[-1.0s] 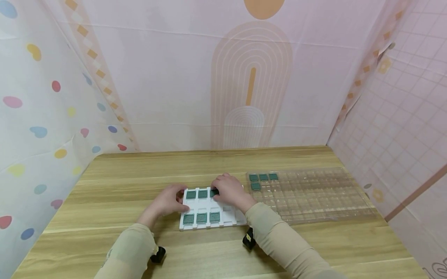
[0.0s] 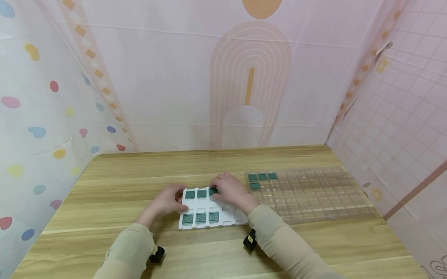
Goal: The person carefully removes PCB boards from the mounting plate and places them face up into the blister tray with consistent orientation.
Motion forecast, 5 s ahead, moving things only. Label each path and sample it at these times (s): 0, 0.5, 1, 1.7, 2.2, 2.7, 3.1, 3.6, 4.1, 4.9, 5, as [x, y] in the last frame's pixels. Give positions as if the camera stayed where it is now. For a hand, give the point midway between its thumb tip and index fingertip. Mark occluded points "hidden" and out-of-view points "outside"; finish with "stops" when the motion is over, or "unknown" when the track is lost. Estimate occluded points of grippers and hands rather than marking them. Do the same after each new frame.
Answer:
small green square PCB: [213, 191] [216, 192] [221, 192] [235, 190] [245, 188] [257, 185] [265, 181] [271, 179] [269, 180] [266, 183] [266, 183]
right hand: [202, 191] [205, 192] [209, 192] [222, 190] [233, 188] [245, 184] [252, 181] [259, 178] [257, 180] [254, 183] [253, 183]

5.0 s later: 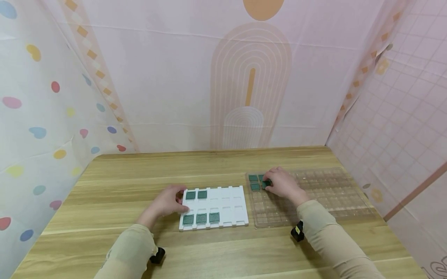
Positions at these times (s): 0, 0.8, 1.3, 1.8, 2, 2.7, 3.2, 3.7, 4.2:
right hand: [254, 184] [254, 185] [254, 185] [253, 184] [254, 182] [251, 182] [241, 182] [228, 186] [215, 195]

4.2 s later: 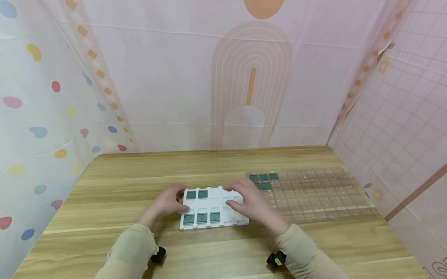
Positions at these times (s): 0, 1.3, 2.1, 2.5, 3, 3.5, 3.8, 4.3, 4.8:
small green square PCB: [215, 217] [215, 217] [215, 217] [214, 217] [214, 216] [215, 216] [214, 216] [215, 215] [220, 209]
right hand: [215, 195] [205, 213] [205, 216] [205, 216] [205, 215] [206, 215] [206, 215] [206, 214] [209, 210]

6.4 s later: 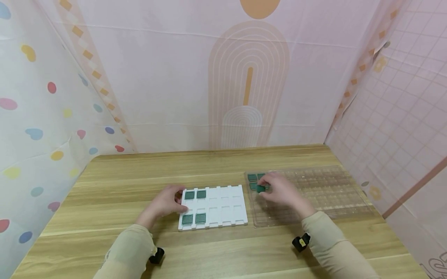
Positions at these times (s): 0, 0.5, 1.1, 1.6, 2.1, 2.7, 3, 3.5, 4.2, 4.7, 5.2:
small green square PCB: [261, 189] [269, 186] [275, 184] stops
right hand: [249, 189] [257, 186] [263, 183] [264, 182] [263, 182] [263, 182] [263, 183] [257, 184] [246, 182] [236, 185] [220, 193]

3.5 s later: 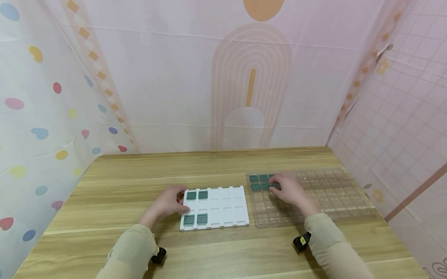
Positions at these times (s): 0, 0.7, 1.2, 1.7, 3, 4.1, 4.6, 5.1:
right hand: [258, 185] [248, 183] [237, 186] [221, 194] [191, 217] stops

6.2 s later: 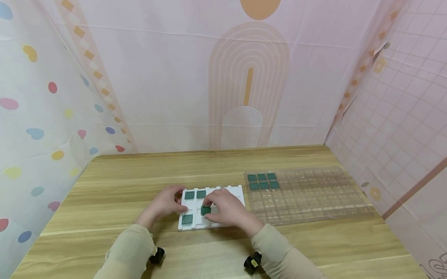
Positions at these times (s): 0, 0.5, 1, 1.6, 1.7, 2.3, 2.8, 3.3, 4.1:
small green square PCB: [206, 210] [212, 207] [221, 205] [234, 202] [238, 201] [252, 196] [257, 193] stops
right hand: [195, 211] [201, 208] [210, 206] [223, 202] [226, 201] [239, 196] [245, 194] stops

